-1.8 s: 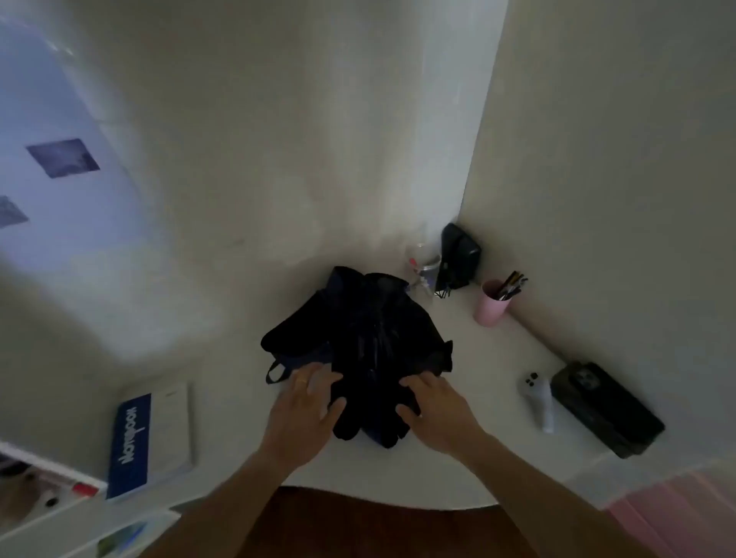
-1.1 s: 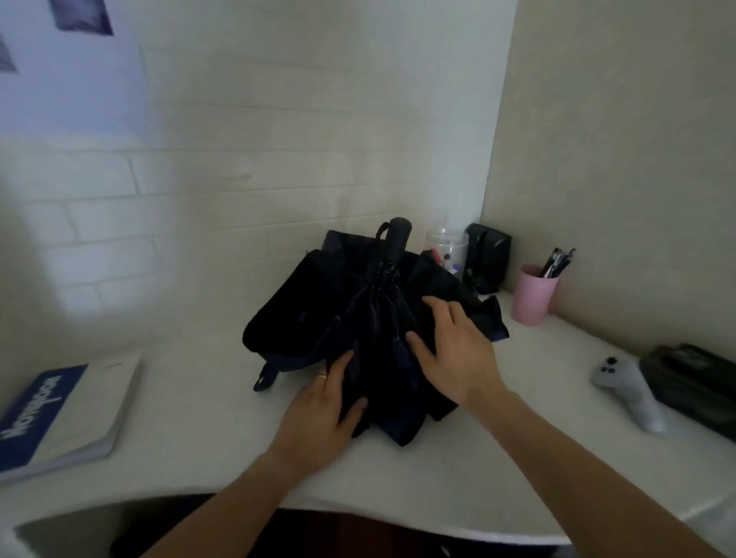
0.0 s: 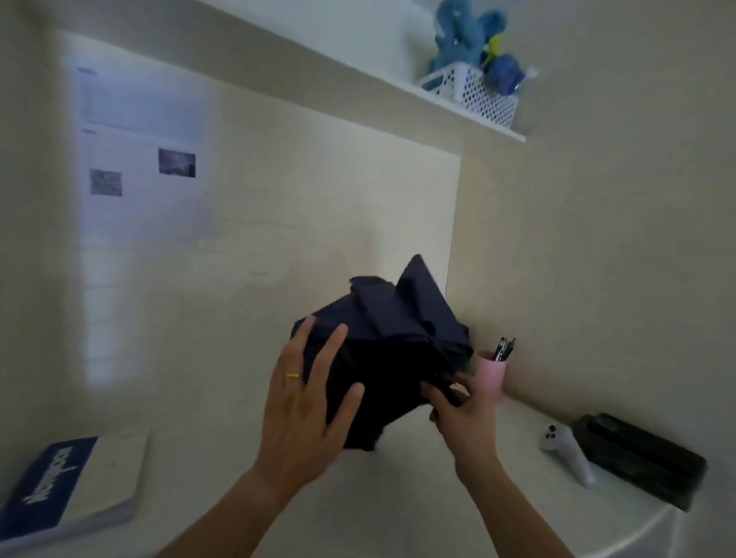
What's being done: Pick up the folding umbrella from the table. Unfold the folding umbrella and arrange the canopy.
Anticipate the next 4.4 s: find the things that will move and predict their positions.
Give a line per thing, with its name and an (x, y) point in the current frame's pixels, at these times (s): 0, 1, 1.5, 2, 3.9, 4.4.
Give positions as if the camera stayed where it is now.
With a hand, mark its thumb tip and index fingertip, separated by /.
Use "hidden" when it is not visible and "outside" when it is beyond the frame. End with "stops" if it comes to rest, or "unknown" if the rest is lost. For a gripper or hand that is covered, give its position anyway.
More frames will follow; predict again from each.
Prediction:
navy blue folding umbrella: (385, 345) (456, 238) (491, 203) (474, 220) (279, 350) (278, 378)
left hand: (357, 383)/(339, 329) (378, 178)/(344, 157) (429, 200)/(385, 167) (381, 267)/(385, 258) (311, 350)/(310, 356) (318, 440)/(313, 445)
right hand: (426, 383)/(439, 378) (484, 303)/(484, 306) (473, 288)/(484, 275) (514, 279)/(517, 267) (291, 361)/(282, 360) (307, 408)/(314, 414)

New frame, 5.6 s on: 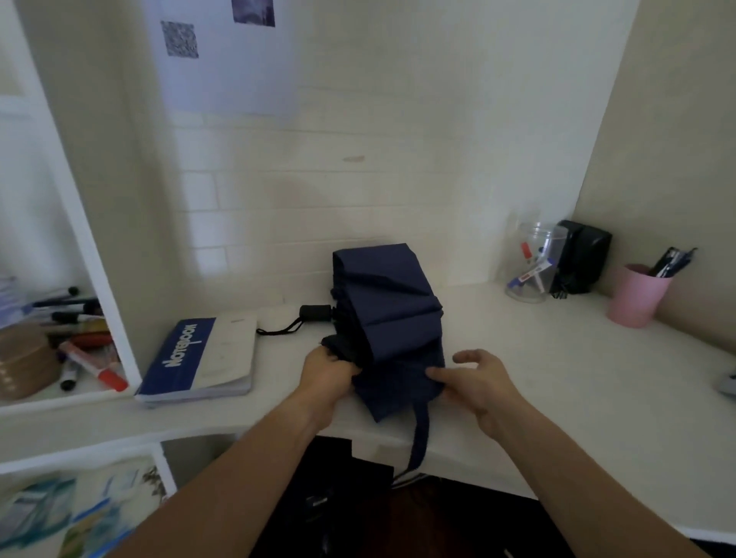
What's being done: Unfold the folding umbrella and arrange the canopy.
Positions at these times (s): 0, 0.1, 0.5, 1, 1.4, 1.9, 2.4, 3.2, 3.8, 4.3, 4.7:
navy blue folding umbrella: (386, 322) (393, 324) (419, 338) (421, 337) (423, 343) (425, 338) (430, 329) (422, 340) (417, 342) (421, 336) (420, 342)
left hand: (365, 371)/(360, 352) (373, 368)/(364, 339) (376, 370)/(337, 328) (389, 418)/(400, 378) (402, 365)/(376, 348) (424, 372)/(381, 354) (387, 407)/(404, 353) (386, 371)/(385, 358) (390, 411)/(382, 374) (418, 411)/(423, 371) (403, 426)/(386, 362)
right hand: (428, 375)/(449, 363) (436, 389)/(454, 378) (439, 392)/(448, 373) (435, 412)/(427, 382) (463, 356)/(479, 328) (450, 366)/(453, 323) (467, 255)/(471, 242) (455, 398)/(458, 364) (440, 383)/(429, 367) (430, 394)/(424, 359) (432, 423)/(426, 365)

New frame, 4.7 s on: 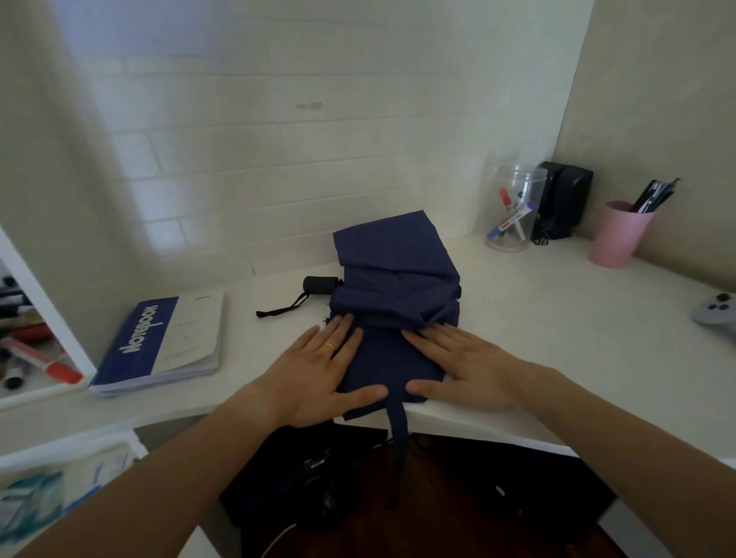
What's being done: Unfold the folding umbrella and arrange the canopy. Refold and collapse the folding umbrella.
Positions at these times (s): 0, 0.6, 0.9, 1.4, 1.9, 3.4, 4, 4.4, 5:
navy blue folding umbrella: (394, 301) (422, 301) (422, 305) (423, 302) (422, 303) (419, 309) (418, 317) (413, 313) (419, 321)
left hand: (381, 389)/(362, 325) (399, 364)/(407, 341) (393, 378)/(407, 342) (395, 377)/(409, 340) (399, 379)/(400, 351) (423, 372)/(425, 339) (415, 397)/(398, 331) (416, 395)/(401, 331) (381, 335)/(362, 315)
right hand: (411, 382)/(403, 325) (439, 384)/(429, 331) (459, 321)/(478, 295) (471, 250)/(477, 256) (487, 354)/(465, 321) (431, 388)/(431, 329) (432, 283)/(450, 276) (466, 319)/(483, 305) (465, 345)/(476, 336)

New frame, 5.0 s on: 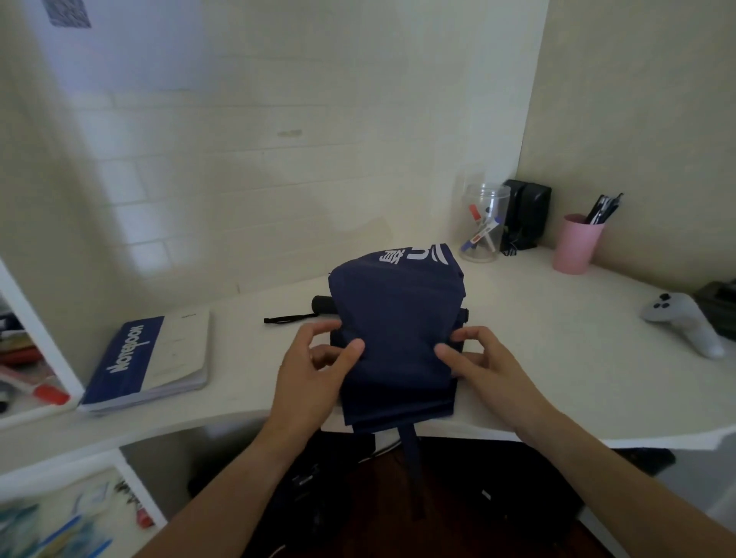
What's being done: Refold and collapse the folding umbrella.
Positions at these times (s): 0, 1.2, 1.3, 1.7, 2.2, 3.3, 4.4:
navy blue folding umbrella: (397, 328) (401, 322) (401, 324) (400, 322) (399, 332) (404, 348) (404, 339)
left hand: (362, 342)/(344, 325) (398, 392)/(401, 351) (394, 396)/(399, 354) (398, 395)/(403, 353) (400, 395)/(402, 368) (377, 374)/(372, 339) (373, 361)/(372, 339)
right hand: (438, 348)/(449, 340) (415, 397)/(406, 350) (431, 402)/(420, 353) (422, 265)/(434, 284) (430, 314)/(430, 300) (441, 359)/(443, 375) (424, 382)/(455, 361)

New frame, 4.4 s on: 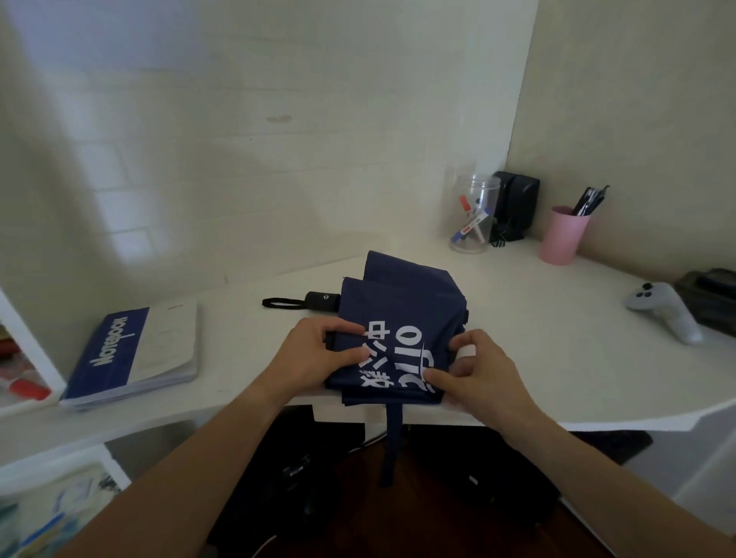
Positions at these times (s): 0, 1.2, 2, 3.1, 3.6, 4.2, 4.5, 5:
navy blue folding umbrella: (399, 328) (399, 326) (397, 314) (392, 340) (393, 346) (388, 343) (391, 347) (393, 340)
left hand: (368, 351)/(366, 328) (374, 381)/(358, 335) (394, 386)/(421, 361) (347, 304)/(332, 328) (343, 356)/(352, 347) (353, 376)/(348, 343) (354, 386)/(342, 361) (391, 381)/(404, 345)
right hand: (420, 370)/(449, 350) (411, 388)/(405, 337) (431, 262)/(439, 256) (408, 362)/(407, 358) (430, 360)/(447, 348) (411, 356)/(402, 338) (409, 387)/(407, 359) (404, 347)/(403, 335)

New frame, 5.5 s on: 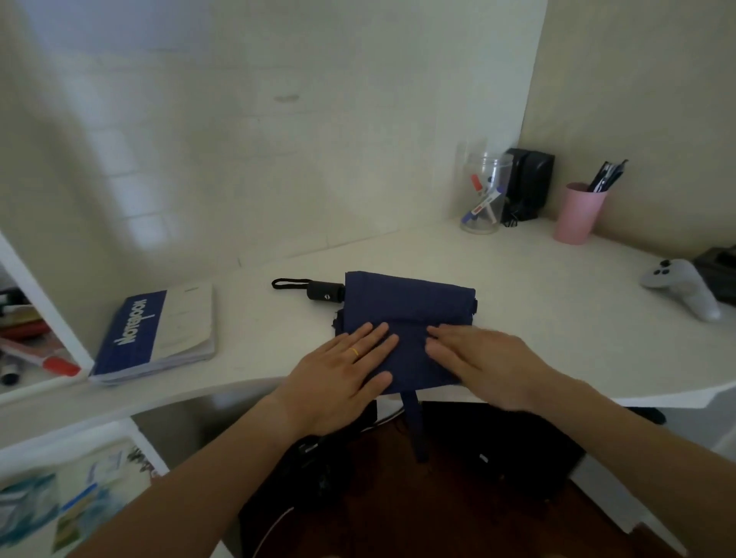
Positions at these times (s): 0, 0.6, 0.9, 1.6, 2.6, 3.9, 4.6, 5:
navy blue folding umbrella: (405, 322) (402, 315) (403, 318) (402, 306) (403, 323) (404, 322) (401, 311) (400, 310)
left hand: (388, 371)/(394, 331) (387, 370)/(394, 330) (388, 371)/(395, 330) (388, 370)/(395, 330) (359, 331)/(361, 309) (399, 367)/(412, 332) stops
right hand: (431, 343)/(427, 340) (416, 266)/(412, 263) (412, 292)/(420, 283) (418, 267)/(415, 209) (431, 369)/(418, 361) (435, 283)/(446, 290) (445, 237)/(457, 265) (432, 260)/(432, 241)

